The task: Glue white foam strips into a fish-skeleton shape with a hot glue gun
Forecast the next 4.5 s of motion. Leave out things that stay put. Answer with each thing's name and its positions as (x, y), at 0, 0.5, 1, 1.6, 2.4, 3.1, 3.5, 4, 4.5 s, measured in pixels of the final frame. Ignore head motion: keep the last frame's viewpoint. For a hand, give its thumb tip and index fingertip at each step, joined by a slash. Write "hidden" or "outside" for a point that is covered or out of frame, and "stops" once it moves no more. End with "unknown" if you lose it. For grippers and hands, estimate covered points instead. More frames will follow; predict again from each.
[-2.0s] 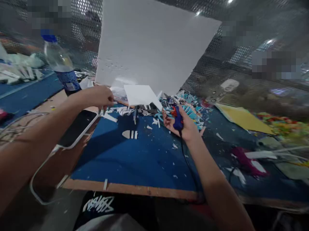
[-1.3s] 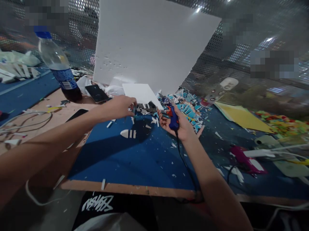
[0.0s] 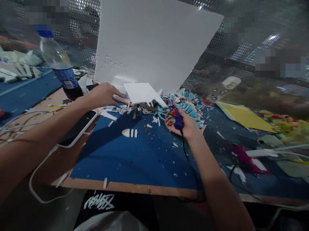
blue hot glue gun: (178, 119) (178, 120) (179, 119) (177, 118) (173, 116) (164, 122) (164, 125) stops
short white foam strip: hidden hidden (115, 118) (134, 128) (134, 124) stops
left hand: (118, 102)/(122, 97) (117, 90)/(125, 86) (116, 122)/(109, 123) (136, 125)/(140, 123) (135, 129)/(136, 120) (133, 127)/(134, 118) stops
right hand: (176, 108)/(171, 110) (176, 108)/(170, 110) (178, 105)/(172, 109) (174, 110)/(173, 116) (164, 122)/(162, 129) (155, 129)/(165, 142) (153, 131)/(159, 138) (155, 133)/(159, 137) (155, 134)/(162, 138)

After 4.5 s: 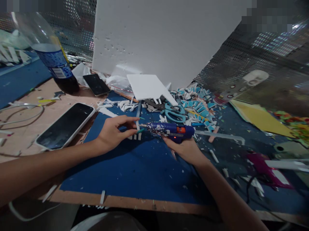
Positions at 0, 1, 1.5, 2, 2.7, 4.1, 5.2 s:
blue hot glue gun: (172, 130) (172, 130) (181, 126) (191, 139) hidden (197, 143) (197, 143)
short white foam strip: (138, 125) (138, 125) (135, 120) (136, 123) (142, 135) (151, 131) (150, 130)
left hand: (137, 129)/(140, 120) (136, 128)/(140, 120) (132, 124)/(137, 114) (135, 126)/(138, 117) (140, 136)/(146, 129) (141, 138)/(134, 124) (143, 154)/(143, 141)
right hand: (164, 138)/(171, 145) (164, 137)/(172, 143) (177, 128)/(177, 129) (183, 141)/(200, 143) (172, 130)/(173, 145) (150, 123)/(154, 131) (152, 123)/(155, 131)

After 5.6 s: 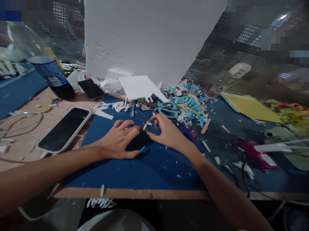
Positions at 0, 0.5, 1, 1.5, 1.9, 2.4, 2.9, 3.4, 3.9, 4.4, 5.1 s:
short white foam strip: (145, 127) (145, 127) (143, 128) (141, 129) (140, 130) (140, 132) stops
left hand: (138, 149)/(139, 135) (136, 147)/(138, 136) (130, 143)/(129, 129) (130, 140)/(127, 128) stops
right hand: (149, 131)/(151, 122) (147, 133)/(149, 125) (146, 135)/(146, 126) (145, 134)/(143, 125) (146, 133)/(143, 125) (147, 132)/(143, 126) (146, 134)/(143, 127) (145, 134)/(142, 128) (148, 129)/(146, 125) (143, 139)/(148, 139) (143, 132)/(148, 142)

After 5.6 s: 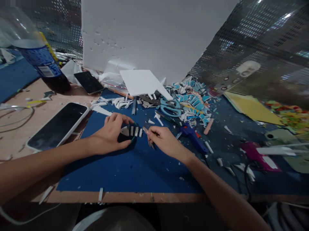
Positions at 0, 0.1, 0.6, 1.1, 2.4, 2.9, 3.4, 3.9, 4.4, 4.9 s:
left hand: (129, 139)/(128, 126) (128, 140)/(128, 125) (126, 137)/(125, 125) (131, 139)/(131, 123) (133, 138)/(134, 126) (132, 138)/(136, 129) (131, 138)/(135, 129) (131, 139)/(136, 127) (131, 139)/(132, 122) (131, 137)/(131, 123)
right hand: (146, 131)/(151, 143) (145, 130)/(151, 143) (145, 130)/(153, 143) (145, 130)/(152, 143) (146, 132)/(153, 142) (147, 132)/(155, 140) (147, 133)/(153, 140) (152, 130)/(154, 125) (141, 140)/(142, 123) (142, 139)/(141, 124)

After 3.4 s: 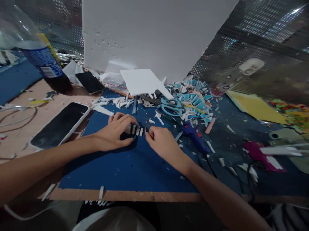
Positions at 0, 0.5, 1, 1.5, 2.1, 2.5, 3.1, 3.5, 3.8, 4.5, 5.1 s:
left hand: (132, 137)/(136, 128) (131, 138)/(137, 127) (132, 138)/(132, 121) (131, 137)/(132, 122) (131, 137)/(132, 121) (134, 139)/(134, 120) (133, 138)/(134, 123) (133, 137)/(134, 123) (131, 133)/(132, 118) (121, 121)/(122, 116) (122, 121)/(121, 118)
right hand: (148, 133)/(154, 139) (152, 129)/(155, 124) (142, 140)/(142, 123) (143, 138)/(142, 123) (145, 139)/(145, 123) (146, 139)/(146, 122) (146, 139)/(146, 124) (146, 139)/(146, 124) (158, 124)/(159, 117) (149, 116)/(149, 107) (142, 107)/(141, 102)

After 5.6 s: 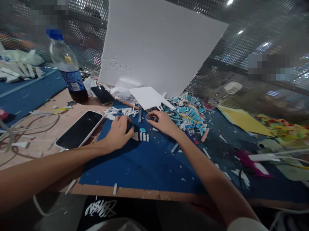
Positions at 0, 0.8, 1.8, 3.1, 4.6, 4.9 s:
small turquoise foam square: (142, 130) (142, 129) (141, 127) (138, 129) (136, 123) (136, 122)
thin green pencil-like tool: hidden hidden hidden hidden (183, 118) (189, 124)
left hand: (130, 127)/(131, 124) (131, 126)/(130, 124) (136, 132)/(143, 122) (139, 132)/(139, 121) (139, 126)/(137, 120) (139, 126)/(138, 120)
right hand: (148, 119)/(147, 117) (146, 130)/(142, 124) (140, 132)/(143, 125) (174, 128)/(172, 127) (183, 116)/(191, 114) (189, 109)/(179, 115)

